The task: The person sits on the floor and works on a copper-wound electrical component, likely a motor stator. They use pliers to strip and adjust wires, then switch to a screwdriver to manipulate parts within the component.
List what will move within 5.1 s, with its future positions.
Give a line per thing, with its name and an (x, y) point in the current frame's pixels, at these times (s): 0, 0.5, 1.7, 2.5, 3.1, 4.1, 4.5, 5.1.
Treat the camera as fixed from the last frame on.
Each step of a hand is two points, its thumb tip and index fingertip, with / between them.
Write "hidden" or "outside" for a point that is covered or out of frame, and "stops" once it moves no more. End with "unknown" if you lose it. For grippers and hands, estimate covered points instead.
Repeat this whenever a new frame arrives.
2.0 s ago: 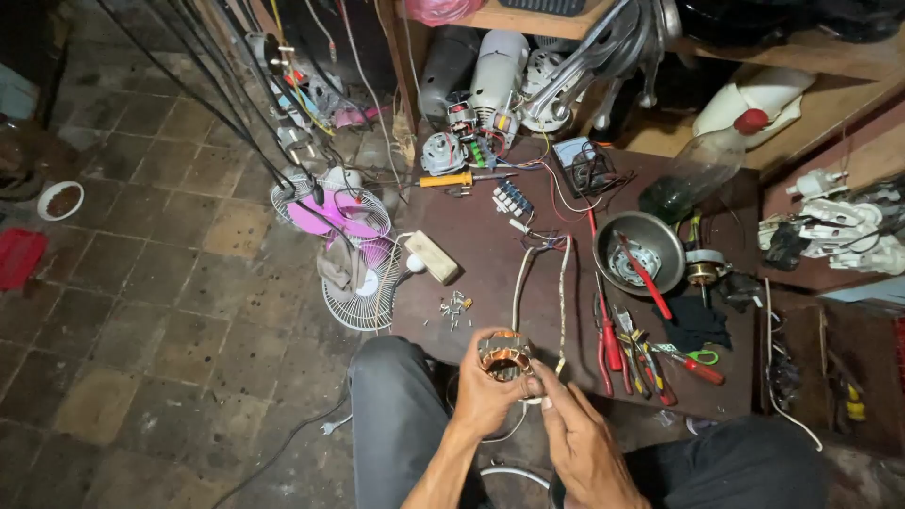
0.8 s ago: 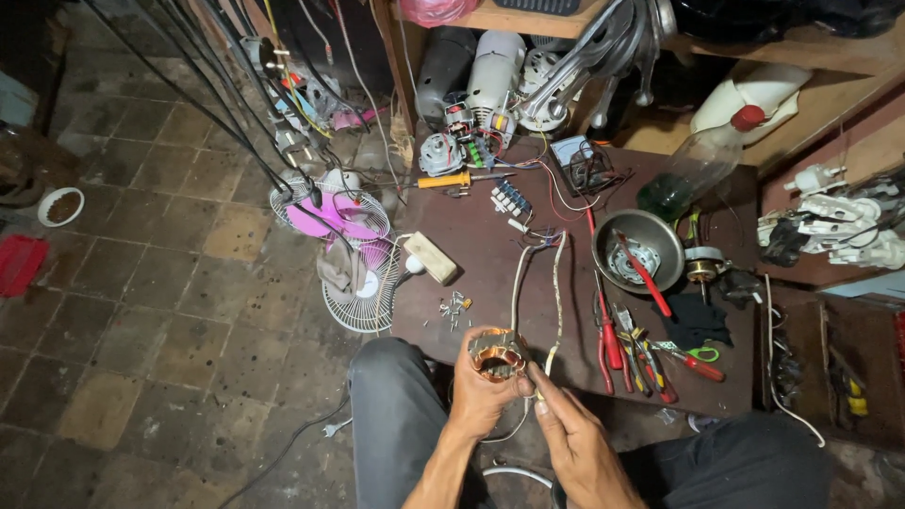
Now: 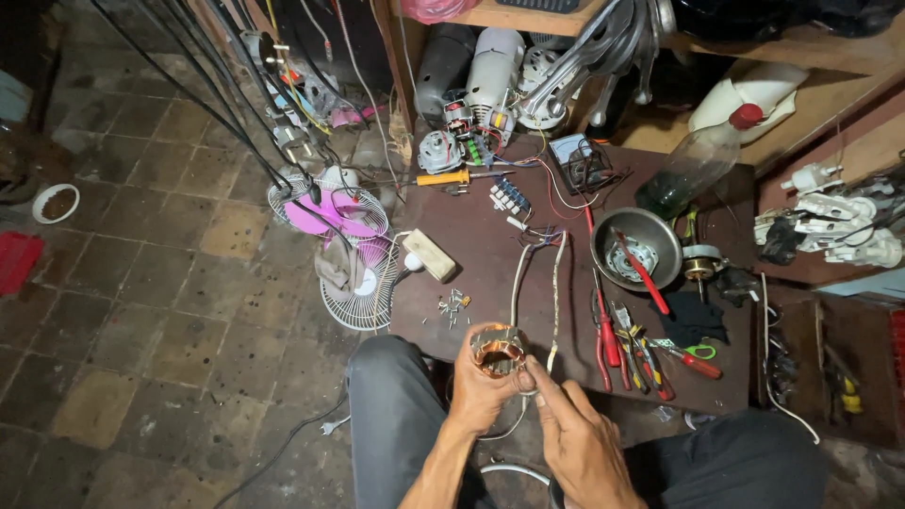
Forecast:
copper-wound motor stator with leads: (498, 352) (499, 354) (506, 353) (516, 359) (523, 364) (533, 364) stops
cream utility knife: (545, 384) (553, 376) (556, 381) (565, 386) (572, 390) (576, 386) (592, 378) (591, 377)
left hand: (533, 380)/(504, 333) (528, 383)/(504, 331) (537, 375)/(511, 328) (543, 379)/(517, 336) (516, 359)/(519, 338) (526, 365)/(527, 341) (525, 366)/(525, 340) (529, 376)/(530, 345)
right hand: (542, 404)/(532, 359) (556, 387)/(544, 350) (560, 389)/(547, 368) (546, 372)/(553, 387) (553, 373)/(564, 372) (553, 384)/(569, 376) (564, 369)/(571, 371) (564, 375)/(567, 382)

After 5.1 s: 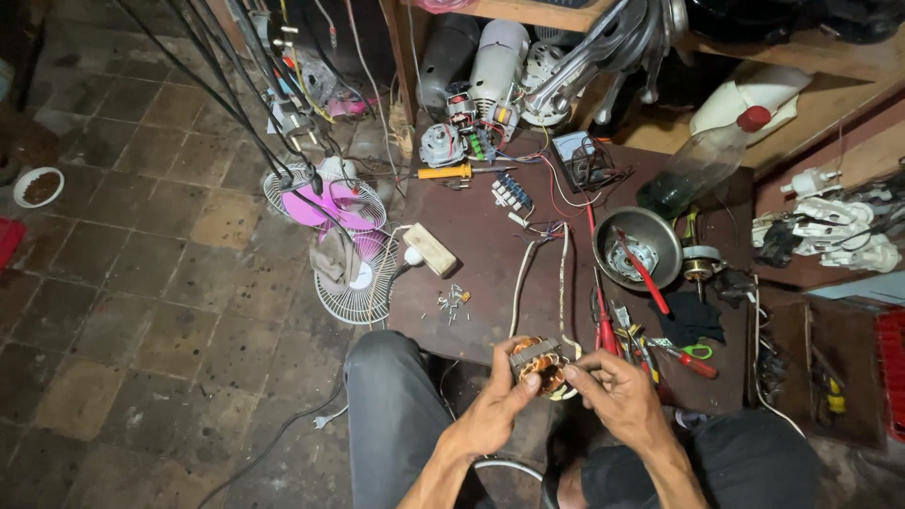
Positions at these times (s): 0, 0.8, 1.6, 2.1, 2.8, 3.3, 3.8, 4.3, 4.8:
cream utility knife: (594, 376) hidden hidden hidden hidden hidden hidden (596, 394) (601, 398)
right hand: (567, 374)/(569, 381) (554, 377)/(570, 381) (573, 392)/(557, 360) (576, 394)/(556, 365) (573, 394)/(553, 366) (573, 387)/(553, 366) (570, 395)/(562, 370) (575, 384)/(569, 382) (566, 384)/(568, 387)

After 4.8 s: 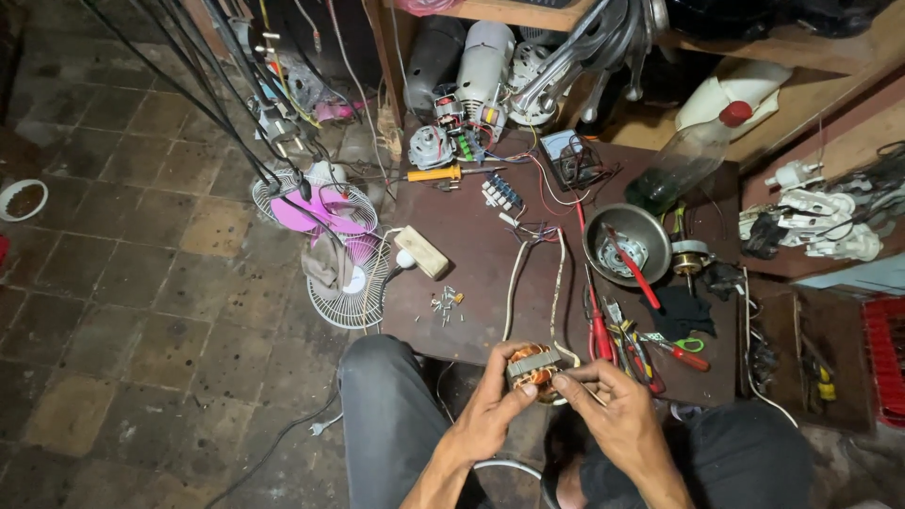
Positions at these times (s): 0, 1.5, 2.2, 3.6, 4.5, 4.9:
copper-wound motor stator with leads: (534, 370) (527, 380) (524, 374) (487, 363) (501, 364) (495, 363)
cream utility knife: (594, 394) (643, 421) (574, 385) (581, 318) (560, 325) (560, 325)
left hand: (534, 383)/(535, 352) (545, 379)/(531, 370) (520, 380)/(519, 353) (501, 342)/(493, 344) (502, 363)/(495, 334) (501, 366)/(493, 336)
right hand: (559, 382)/(561, 384) (548, 388)/(556, 381) (545, 365)/(547, 354) (584, 333)/(563, 312) (543, 367)/(540, 354) (524, 376)/(519, 362)

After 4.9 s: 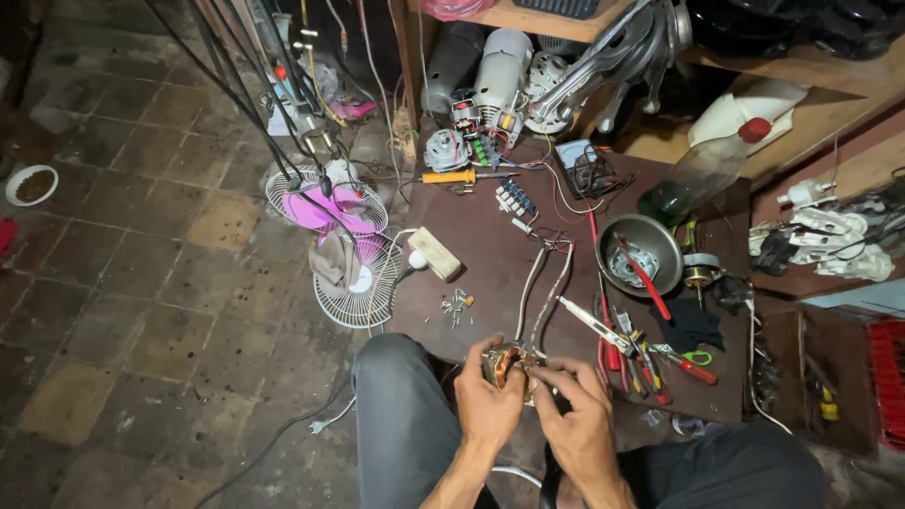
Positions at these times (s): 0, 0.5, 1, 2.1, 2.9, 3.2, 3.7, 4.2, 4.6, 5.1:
yellow and black pliers: (636, 358) (636, 358) (647, 361) (656, 389) (564, 413) (562, 409) (555, 403) (585, 402) (577, 416) (552, 403)
left hand: (514, 371)/(507, 341) (512, 372)/(507, 341) (512, 368)/(503, 338) (519, 370)/(506, 333) (518, 377)/(504, 335) (519, 374)/(506, 337) (519, 373)/(504, 336) (517, 342)/(505, 342) (514, 361)/(508, 337) (517, 368)/(510, 339)
right hand: (538, 382)/(533, 368) (537, 389)/(524, 372) (644, 371)/(660, 353) (668, 412)/(643, 376) (564, 433)/(557, 444) (563, 427)/(556, 437) (547, 412)/(561, 431) (573, 408)/(561, 411) (574, 432)/(560, 433) (555, 429)/(555, 436)

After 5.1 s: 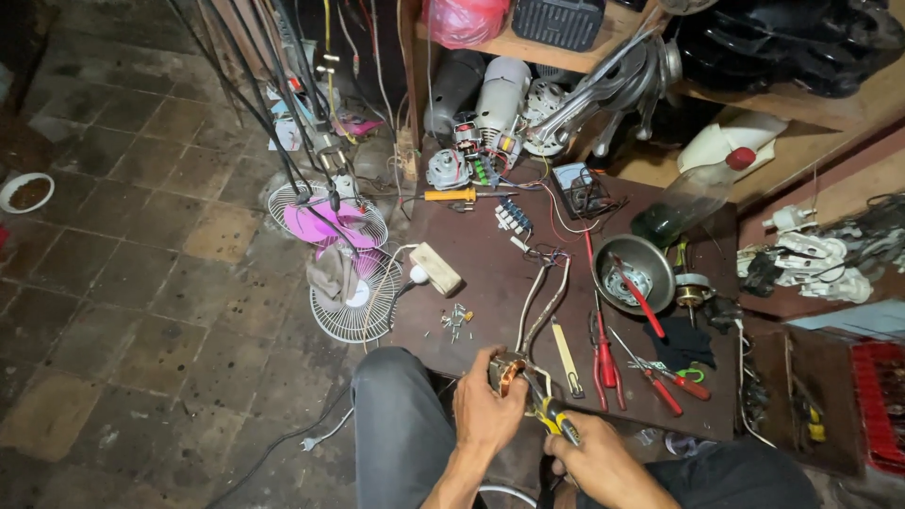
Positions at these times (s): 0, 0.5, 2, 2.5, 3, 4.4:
copper-wound motor stator with leads: (506, 375) (504, 373) (497, 369) (498, 369) (498, 369) (536, 384)
yellow and black pliers: (550, 416) (549, 413) (563, 416) (541, 409) (538, 407) (580, 368)
left hand: (516, 380)/(509, 352) (514, 379)/(505, 351) (519, 364)/(498, 344) (508, 374)/(500, 345) (504, 375)/(498, 345) (573, 425)/(542, 351)
right hand: (552, 442)/(552, 449) (544, 433)/(545, 439) (561, 434)/(551, 419) (541, 435)/(537, 434) (535, 428)/(535, 430) (550, 388)/(585, 355)

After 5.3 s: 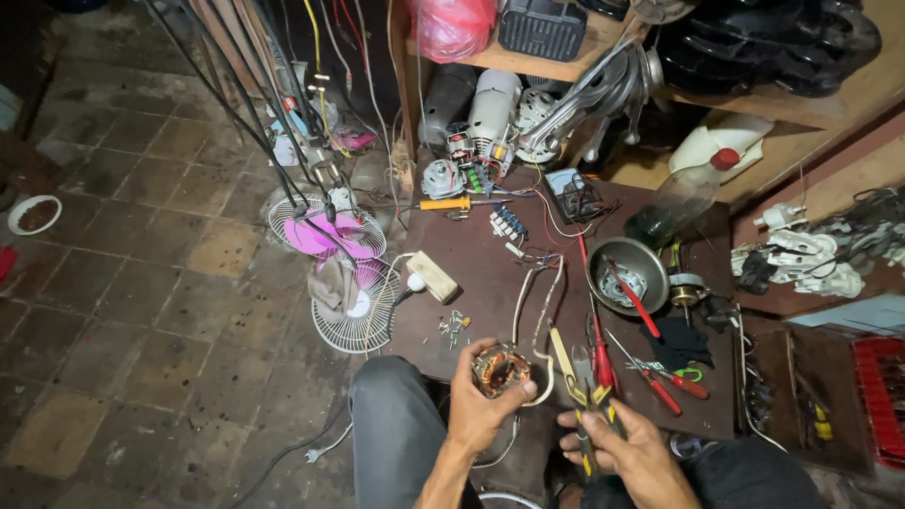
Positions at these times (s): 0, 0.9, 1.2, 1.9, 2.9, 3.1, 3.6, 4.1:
copper-wound motor stator with leads: (499, 372) (504, 379) (506, 380) (507, 381) (489, 375) (490, 372) (501, 384) (503, 390)
yellow and black pliers: (594, 409) (566, 443) (557, 445) (554, 434) (587, 414) (592, 425) (587, 432) (583, 431)
left hand: (533, 386)/(497, 344) (512, 382)/(501, 354) (515, 388)/(503, 354) (519, 394)/(506, 358) (500, 364)/(485, 348) (522, 380)/(490, 345) (535, 406)/(506, 355) (537, 421)/(514, 365)
right hand: (584, 413)/(573, 405) (564, 454)/(550, 448) (557, 457)/(545, 453) (550, 441)/(541, 448) (592, 417)/(575, 418) (579, 448)/(582, 408) (576, 448)/(593, 384) (593, 468)/(590, 383)

